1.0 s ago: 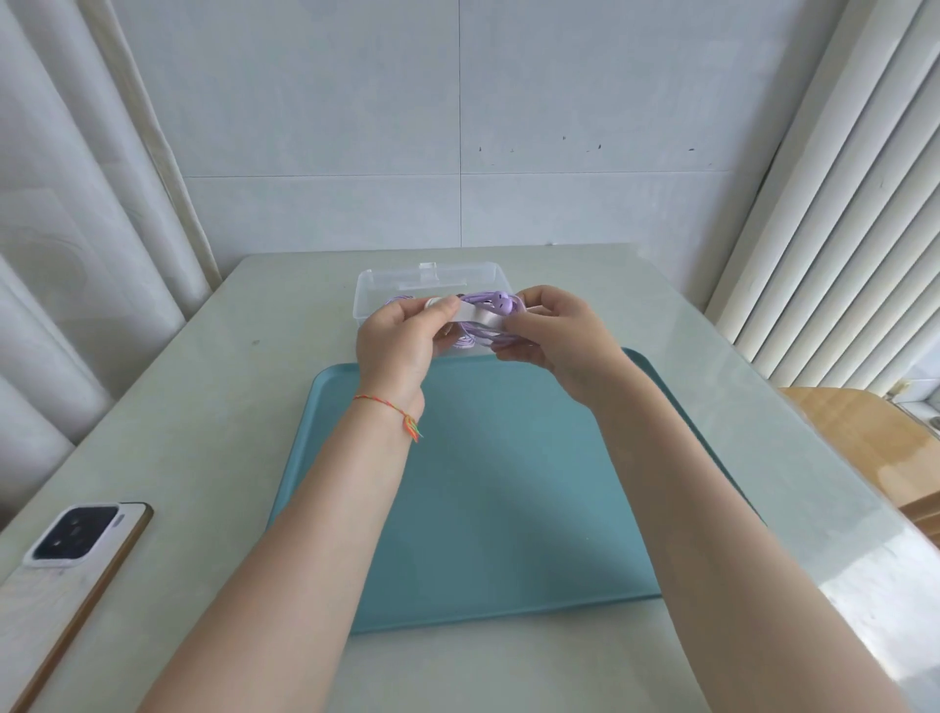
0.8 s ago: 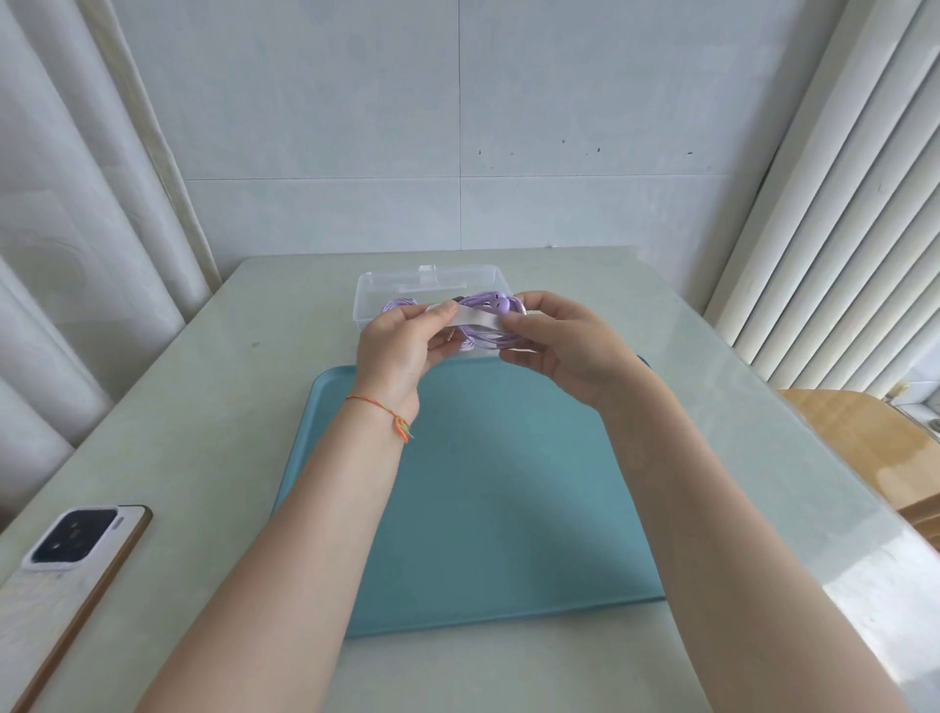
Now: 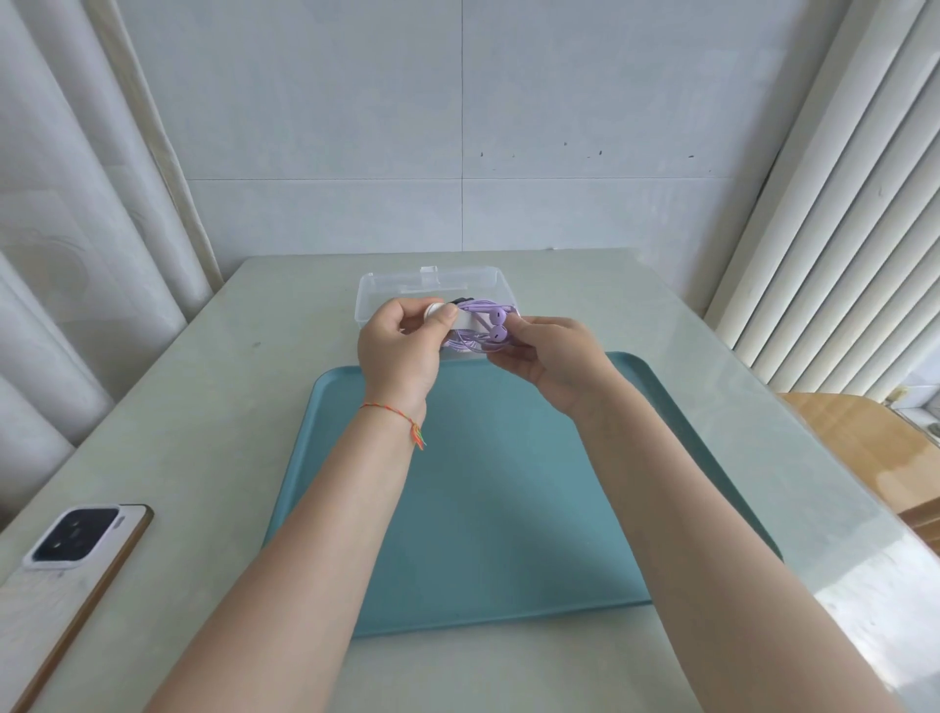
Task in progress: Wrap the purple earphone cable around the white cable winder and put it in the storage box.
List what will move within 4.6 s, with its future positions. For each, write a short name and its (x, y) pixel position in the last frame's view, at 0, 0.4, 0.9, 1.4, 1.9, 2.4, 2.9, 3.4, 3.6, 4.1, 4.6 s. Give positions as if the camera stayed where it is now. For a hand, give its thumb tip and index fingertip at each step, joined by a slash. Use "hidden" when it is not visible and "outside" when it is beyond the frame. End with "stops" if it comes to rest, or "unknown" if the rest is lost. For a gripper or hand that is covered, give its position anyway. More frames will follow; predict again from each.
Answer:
purple earphones on white cable winder: (473, 322) (472, 314) (469, 308) (465, 316) (470, 308) (461, 318) (448, 330) (474, 327) stops
left hand: (448, 309)/(441, 308) (447, 300)/(442, 292) (437, 298)/(443, 302) (440, 308)/(446, 312) (442, 308)/(455, 312) (441, 299)/(438, 299) (438, 296)/(426, 293) (457, 301)/(450, 301) stops
right hand: (503, 320)/(491, 331) (508, 309)/(492, 314) (497, 306)/(479, 316) (502, 311)/(494, 317) (479, 324)/(483, 326) (495, 292)/(488, 301) (454, 324)/(471, 289) (494, 349)/(499, 324) (498, 338)/(496, 339) (510, 326)/(503, 322) (511, 315)/(500, 327)

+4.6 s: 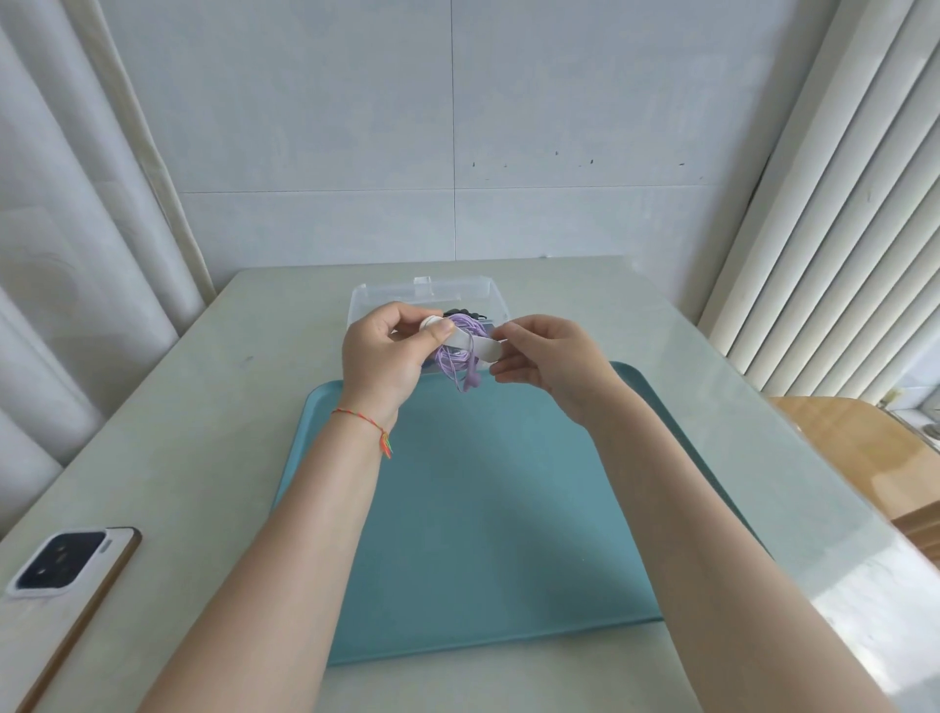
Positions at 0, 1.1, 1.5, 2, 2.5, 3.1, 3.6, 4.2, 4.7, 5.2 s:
purple earphones on white cable winder: (464, 344) (464, 344) (461, 337) (460, 326) (456, 325) (429, 276) (433, 318) (439, 328) stops
left hand: (445, 324)/(440, 322) (444, 327)/(437, 324) (439, 319)/(436, 318) (433, 314)/(430, 314) (425, 303)/(430, 303) (390, 280)/(400, 267) (376, 285)/(393, 299) (352, 276)/(375, 299) (326, 263)/(369, 268) (328, 280)/(357, 277)
right hand: (504, 328)/(493, 341) (515, 339)/(510, 330) (511, 332)/(506, 335) (500, 340)/(502, 338) (495, 326)/(490, 335) (454, 266)/(453, 262) (472, 284)/(470, 295) (494, 271)/(485, 300) (502, 268)/(483, 261) (506, 286)/(490, 264)

